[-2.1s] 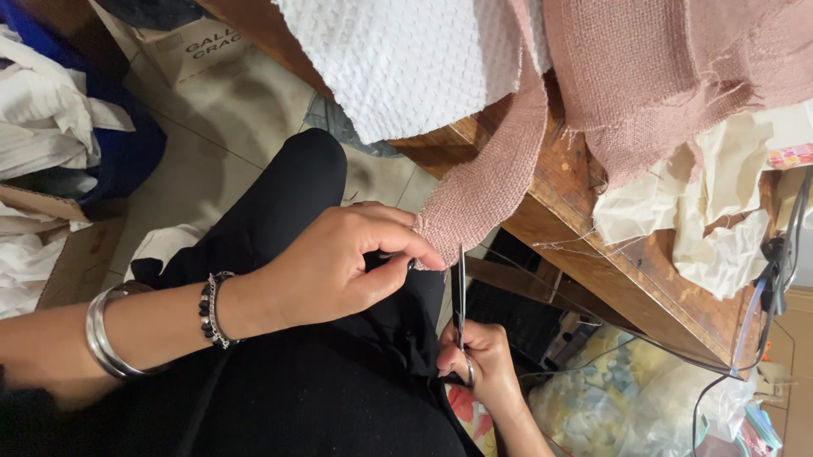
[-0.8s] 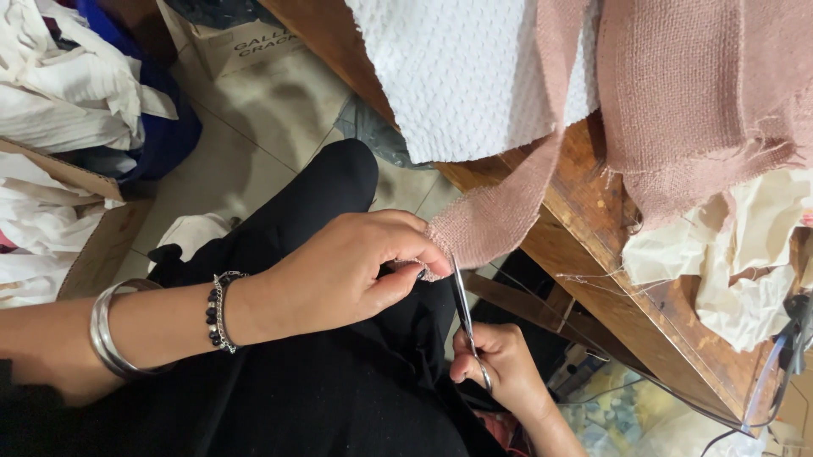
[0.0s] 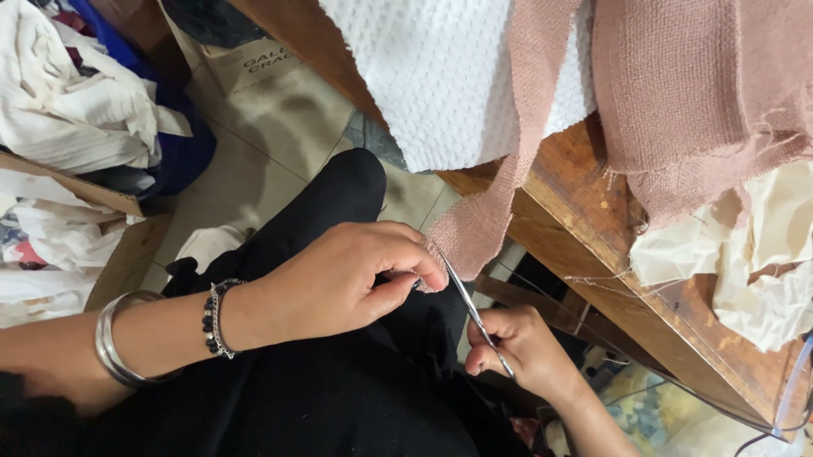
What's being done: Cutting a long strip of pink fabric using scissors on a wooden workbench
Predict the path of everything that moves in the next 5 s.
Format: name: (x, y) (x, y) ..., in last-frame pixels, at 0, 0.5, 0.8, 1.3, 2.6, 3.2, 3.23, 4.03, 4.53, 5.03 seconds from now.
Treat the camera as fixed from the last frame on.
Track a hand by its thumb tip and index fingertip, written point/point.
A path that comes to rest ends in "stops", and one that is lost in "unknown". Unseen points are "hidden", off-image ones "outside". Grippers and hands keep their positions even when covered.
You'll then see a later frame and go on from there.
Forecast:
metal scissors: (474, 314) (476, 320) (555, 380) (507, 250) outside (569, 115) (566, 127) (517, 322) (522, 336) (528, 334)
long pink fabric strip: (525, 146) (516, 140) (517, 135) (523, 121) (578, 152) (587, 136) (575, 134) (524, 186) (530, 178) (540, 169)
left hand: (414, 280)/(439, 290) (418, 287)/(443, 295) (419, 282)/(433, 238) (451, 301)/(465, 289) (484, 321)/(523, 311) (458, 329)/(488, 312) (458, 325)/(487, 307) (462, 319)/(467, 287) (489, 285)/(499, 245) (481, 270)/(494, 243)
right hand: (462, 362)/(489, 355) (465, 360)/(482, 369) (552, 449)/(513, 417) (499, 241)/(538, 221) outside unknown

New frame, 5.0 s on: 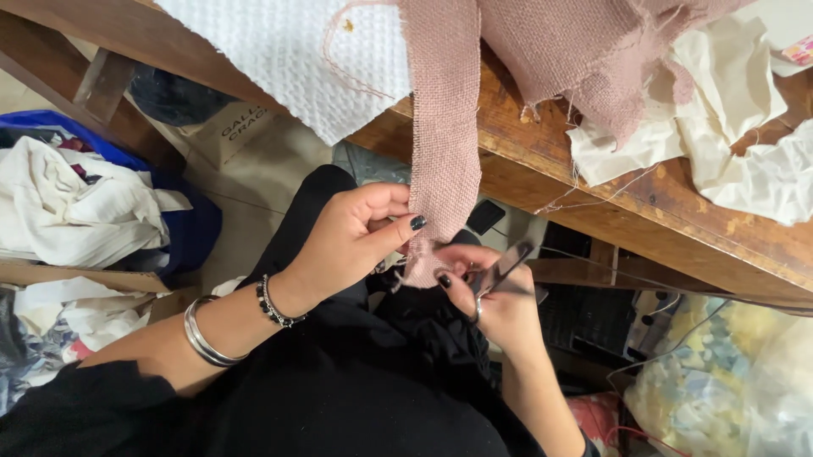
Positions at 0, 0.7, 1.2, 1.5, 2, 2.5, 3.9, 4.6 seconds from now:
metal scissors: (498, 273) (449, 351) (456, 182) (465, 160) (518, 146) (526, 228) (544, 256) (479, 284)
long pink fabric strip: (446, 114) (439, 120) (438, 77) (439, 59) (444, 86) (445, 117) (463, 109) (463, 89)
left hand: (421, 221)/(429, 195) (414, 213)/(420, 194) (409, 207)/(416, 182) (412, 224)/(389, 175) (435, 223)/(446, 214) (438, 220)/(459, 205) (474, 232)/(494, 206) (483, 232)/(497, 206)
right hand: (439, 276)/(447, 251) (431, 290)/(435, 284) (444, 180)/(460, 154) (448, 170)/(467, 150) (459, 164)/(482, 151) (461, 237)/(473, 221) (495, 253)/(512, 240) (477, 319)/(444, 326)

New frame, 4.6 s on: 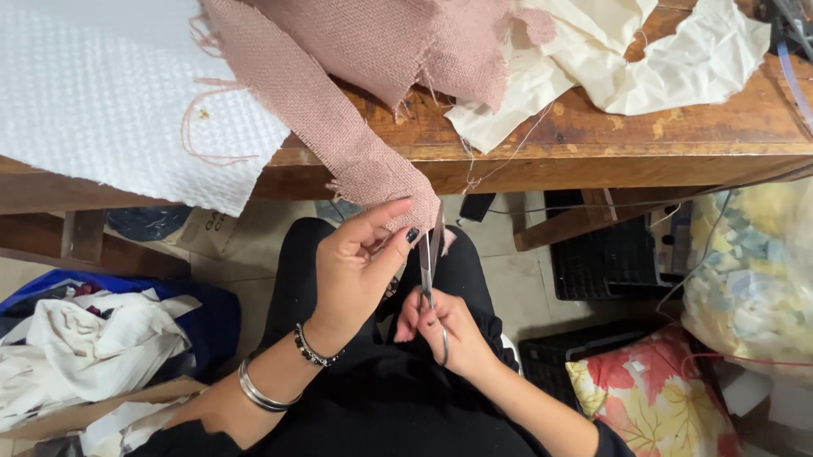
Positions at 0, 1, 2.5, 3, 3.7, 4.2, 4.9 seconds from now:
metal scissors: (427, 282) (418, 276) (420, 298) (418, 300) (421, 294) (421, 289) (412, 285)
long pink fabric strip: (328, 124) (323, 124) (314, 154) (299, 156) (286, 152) (276, 151) (276, 142)
left hand: (407, 235)/(408, 208) (399, 234)/(398, 206) (346, 262)/(360, 247) (323, 270)/(342, 256) (300, 284)/(315, 275) (285, 290)/(308, 274) (278, 293)/(303, 274)
right hand: (427, 316)/(417, 331) (398, 308)/(404, 332) (404, 331)/(422, 347) (404, 340)/(425, 354) (414, 339)/(444, 344) (421, 335)/(450, 335) (414, 329)/(447, 326)

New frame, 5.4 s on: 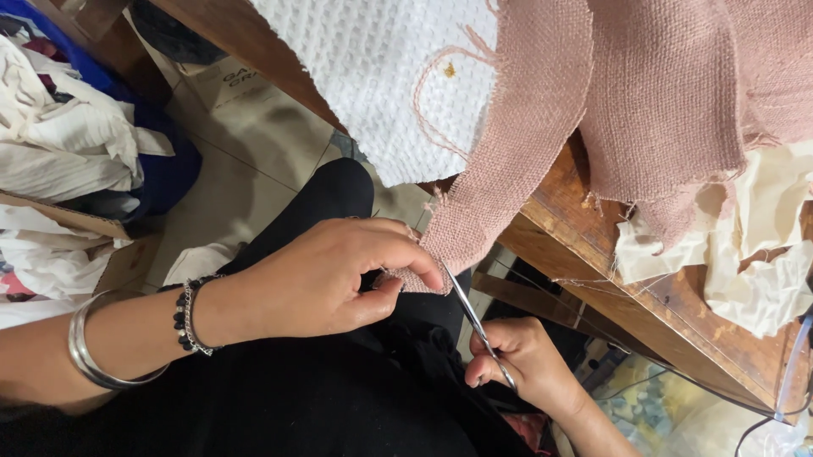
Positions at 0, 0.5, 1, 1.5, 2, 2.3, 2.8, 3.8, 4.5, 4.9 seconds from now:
metal scissors: (473, 320) (473, 318) (471, 315) (458, 314) (463, 322) (464, 342) (489, 356) (513, 346) (494, 345) (482, 346)
long pink fabric strip: (518, 146) (516, 148) (517, 147) (520, 146) (537, 161) (536, 164) (545, 193) (534, 167) (544, 171) (544, 168)
left hand: (395, 288)/(438, 290) (395, 282)/(435, 286) (398, 282)/(439, 286) (417, 263)/(411, 235) (473, 281)/(499, 256) (486, 275)/(509, 271) (522, 314)/(535, 291) (521, 296)/(534, 283) (527, 294)/(547, 269) (524, 291)/(540, 267)
right hand: (462, 371)/(489, 368) (466, 367)/(486, 374) (464, 360)/(479, 372) (449, 359)/(459, 370) (453, 379)/(434, 383) (444, 387)/(444, 399) (476, 396)/(461, 396) (520, 379)/(458, 373) (489, 366)/(446, 370) (470, 363)/(434, 375)

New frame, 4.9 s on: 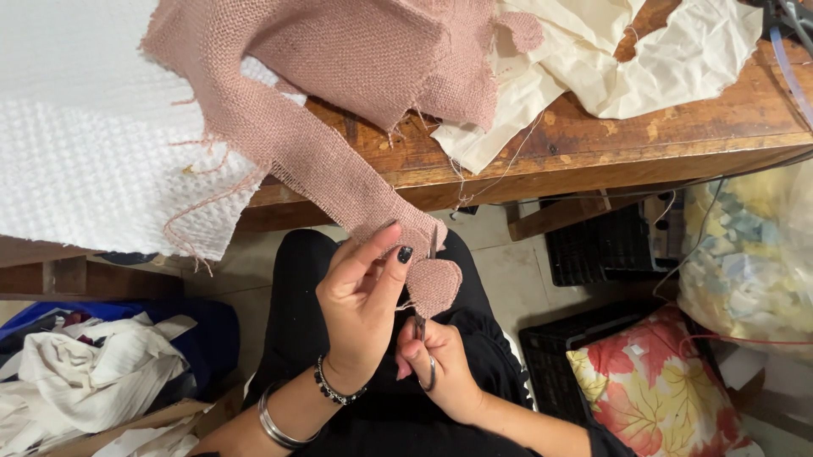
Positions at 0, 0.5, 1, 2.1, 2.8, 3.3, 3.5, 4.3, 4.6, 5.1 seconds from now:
metal scissors: (422, 320) (417, 324) (407, 324) (407, 321) (418, 315) (401, 316) (398, 314) (402, 309) stops
long pink fabric strip: (325, 165) (315, 173) (308, 176) (308, 190) (288, 186) (285, 187) (280, 183) (284, 184) stops
left hand: (401, 258)/(395, 232) (389, 259)/(387, 245) (367, 273)/(373, 258) (341, 297)/(352, 289) (308, 314)/(325, 304) (303, 324)/(321, 313) (296, 327)/(314, 317) (296, 333)/(314, 324) stops
right hand: (407, 343)/(405, 369) (401, 350)/(408, 374) (400, 351)/(413, 360) (403, 368)/(427, 368) (415, 367)/(443, 367) (405, 358)/(438, 351) (404, 357)/(437, 354) (409, 356)/(438, 340) (409, 354)/(440, 341) (417, 351)/(444, 349)

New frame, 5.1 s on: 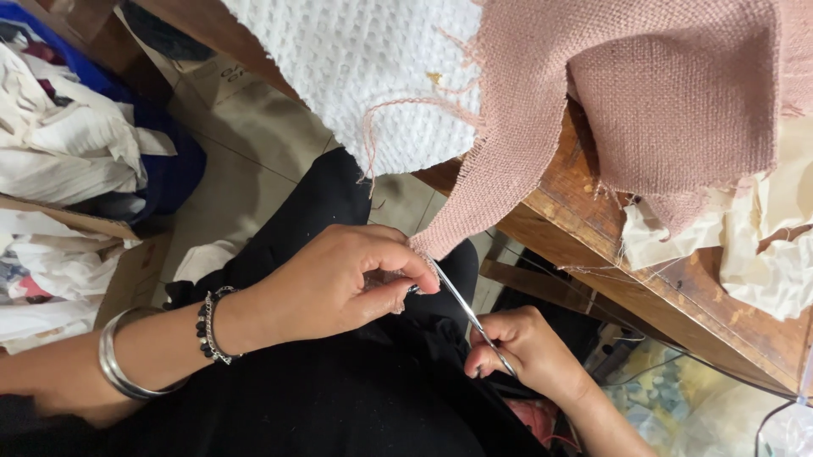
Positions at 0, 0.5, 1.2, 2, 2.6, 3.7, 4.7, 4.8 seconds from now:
metal scissors: (471, 315) (529, 310) (538, 308) outside outside (570, 215) (577, 226) (582, 223)
long pink fabric strip: (511, 152) (511, 160) (515, 156) (520, 173) (546, 124) (508, 137) (515, 149) (517, 146)
left hand: (410, 288)/(433, 293) (442, 291)/(449, 245) (464, 255)/(482, 241) (470, 242)/(486, 228) (468, 232)/(482, 218) (471, 238)/(460, 212) (488, 244)/(517, 242) (489, 250)/(519, 234)
right hand: (462, 359)/(482, 371) (441, 313)/(459, 286) (449, 282)/(476, 271) (558, 419)/(572, 410) (678, 53)/(711, 58) (495, 238)/(501, 232) (499, 238)/(502, 240) (503, 240)/(507, 239)

